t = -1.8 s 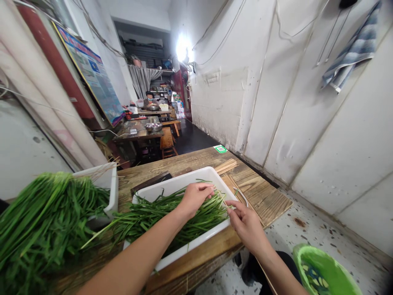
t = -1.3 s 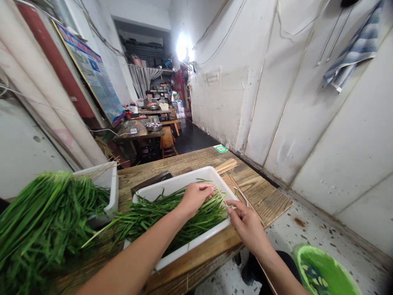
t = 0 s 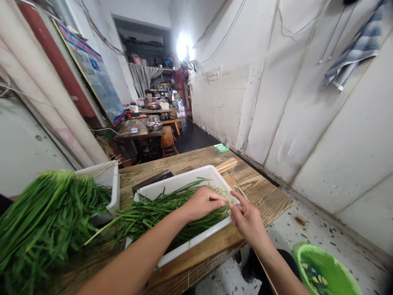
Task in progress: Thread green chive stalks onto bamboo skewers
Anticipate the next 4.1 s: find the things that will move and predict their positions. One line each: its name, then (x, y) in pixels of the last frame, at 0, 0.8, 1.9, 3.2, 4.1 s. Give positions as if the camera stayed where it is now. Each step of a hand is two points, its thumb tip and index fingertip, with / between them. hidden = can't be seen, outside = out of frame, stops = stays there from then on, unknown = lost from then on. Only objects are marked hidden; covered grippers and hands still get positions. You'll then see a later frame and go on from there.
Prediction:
left hand: (223, 202)/(229, 202) (209, 204)/(209, 206) (214, 186)/(216, 191) (215, 199)/(217, 202) (216, 187)/(218, 189)
right hand: (229, 203)/(227, 194) (232, 209)/(228, 204) (228, 208)/(224, 207) stops

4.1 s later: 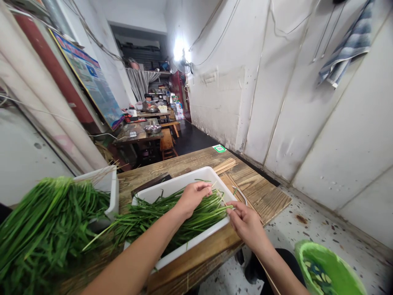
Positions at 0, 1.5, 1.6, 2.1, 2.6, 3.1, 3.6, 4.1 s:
left hand: (213, 188)/(215, 189) (214, 190)/(216, 191) (214, 190)/(216, 193) (216, 194)/(220, 197) (213, 200)/(214, 201) (209, 192)/(213, 189) (213, 189)/(214, 188) (213, 189)/(214, 187)

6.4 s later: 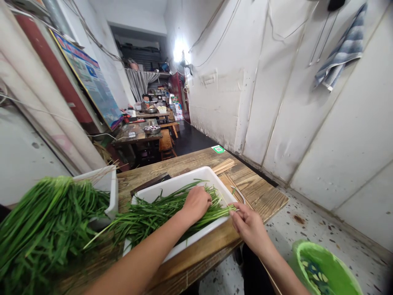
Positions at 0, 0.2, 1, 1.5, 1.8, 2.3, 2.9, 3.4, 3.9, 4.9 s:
bamboo skewer with threaded chives: (230, 210) (229, 209) (226, 204) (226, 204) (226, 204) (228, 205) (229, 207) (227, 205) stops
right hand: (229, 210)/(226, 207) (229, 209)/(226, 206) (224, 204)/(221, 202) (224, 204)/(221, 203) (224, 205)/(221, 204) (227, 205)/(225, 206) (228, 209)/(228, 210) (227, 206)/(225, 206) (224, 204)/(225, 208) (223, 205)/(225, 209)

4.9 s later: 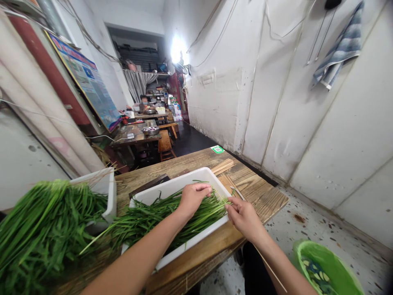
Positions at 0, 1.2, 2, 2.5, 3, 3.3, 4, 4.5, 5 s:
bamboo skewer with threaded chives: (225, 204) (231, 213) (227, 204) (226, 204) (226, 204) (226, 204) (226, 205) (230, 210) (232, 214)
left hand: (212, 189)/(212, 187) (209, 202)/(212, 205) (212, 187)/(214, 189) (214, 187)/(213, 191) (213, 185)/(212, 192) (213, 186)/(213, 191) (213, 187)/(212, 194) (217, 195)/(220, 197) (211, 204)/(212, 205)
right hand: (223, 206)/(224, 211) (231, 215)/(227, 208) (224, 206)/(221, 202) (225, 206)/(222, 201) (224, 206)/(220, 201) (224, 206)/(220, 202) (224, 207)/(221, 207) (229, 213)/(225, 205) (232, 217)/(229, 210)

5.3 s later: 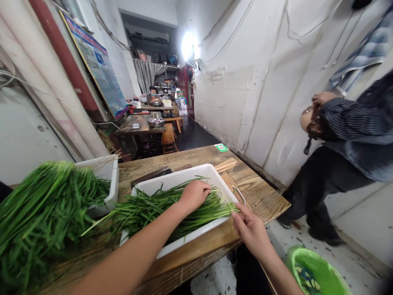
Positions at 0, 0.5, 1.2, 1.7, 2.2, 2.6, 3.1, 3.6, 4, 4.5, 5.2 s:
bamboo skewer with threaded chives: (232, 210) (227, 203) (228, 202) (228, 201) (228, 202) (228, 202) (228, 201) (229, 204) (232, 211) (232, 210) (226, 198)
green chive stalk: hidden hidden hidden hidden hidden hidden hidden hidden hidden (183, 208) (175, 198)
left hand: (210, 192)/(214, 196) (209, 182)/(212, 183) (213, 184)/(216, 182) (215, 184)/(215, 182) (214, 184)/(215, 181) (214, 184)/(215, 181) (214, 186)/(215, 182) (216, 189)/(219, 192) (216, 195)/(216, 199) (222, 203)/(222, 201) (210, 176)/(211, 175)
right hand: (232, 211)/(228, 206) (226, 204)/(223, 200) (227, 203)/(223, 199) (226, 204)/(223, 199) (225, 204)/(222, 203) (226, 204)/(221, 204) (225, 204)/(222, 202) (228, 207)/(224, 200) (232, 214)/(227, 205) (232, 213)/(227, 204) (225, 199)/(220, 196)

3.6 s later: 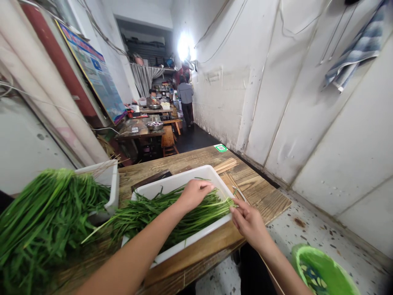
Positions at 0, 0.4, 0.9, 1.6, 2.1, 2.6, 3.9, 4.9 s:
bamboo skewer with threaded chives: (230, 205) (233, 212) (233, 211) (227, 199) (226, 199) (227, 199) (230, 206) (234, 213)
green chive stalk: hidden hidden (184, 211) (175, 200) (175, 201) (176, 201) (174, 201) hidden
left hand: (216, 190)/(219, 194) (217, 196)/(217, 201) (223, 204)/(223, 202) (209, 177)/(211, 176) (214, 183)/(213, 181) (215, 184)/(214, 182) (212, 189)/(216, 186) (218, 203)/(220, 203)
right hand: (228, 209)/(225, 201) (233, 215)/(228, 206) (233, 214)/(228, 205) (225, 200)/(220, 197) (226, 200)/(220, 199) (226, 200)/(220, 201) (231, 209)/(224, 199) (235, 217)/(229, 206)

